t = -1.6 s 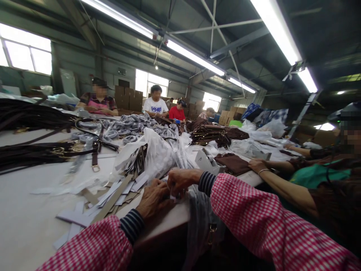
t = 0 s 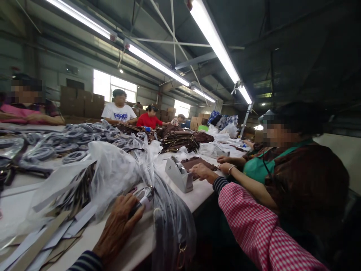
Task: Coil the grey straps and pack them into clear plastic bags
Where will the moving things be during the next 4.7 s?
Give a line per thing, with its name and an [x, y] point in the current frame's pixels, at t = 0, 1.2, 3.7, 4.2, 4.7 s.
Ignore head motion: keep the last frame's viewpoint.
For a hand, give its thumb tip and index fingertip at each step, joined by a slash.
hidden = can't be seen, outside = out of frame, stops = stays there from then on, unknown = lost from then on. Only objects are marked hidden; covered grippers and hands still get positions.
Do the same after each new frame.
left hand: [144, 206]/[141, 210] [138, 200]/[136, 207] [136, 209]/[131, 221] [144, 204]/[143, 207] [153, 200]/[149, 198]
right hand: [190, 169]/[191, 172] [159, 193]/[163, 198] [148, 138]/[149, 138] [147, 195]/[151, 194] [151, 188]/[156, 186]

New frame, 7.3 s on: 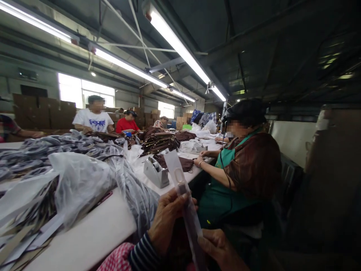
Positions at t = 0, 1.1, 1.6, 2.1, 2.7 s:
long strap with buckle in clear plastic sleeve: [188, 211] [174, 161] [184, 143] [186, 185] [184, 197]
right hand: [200, 240]/[194, 254] [227, 200]/[226, 206] [240, 163]/[239, 168] [185, 213]/[179, 203] [197, 184]/[189, 182]

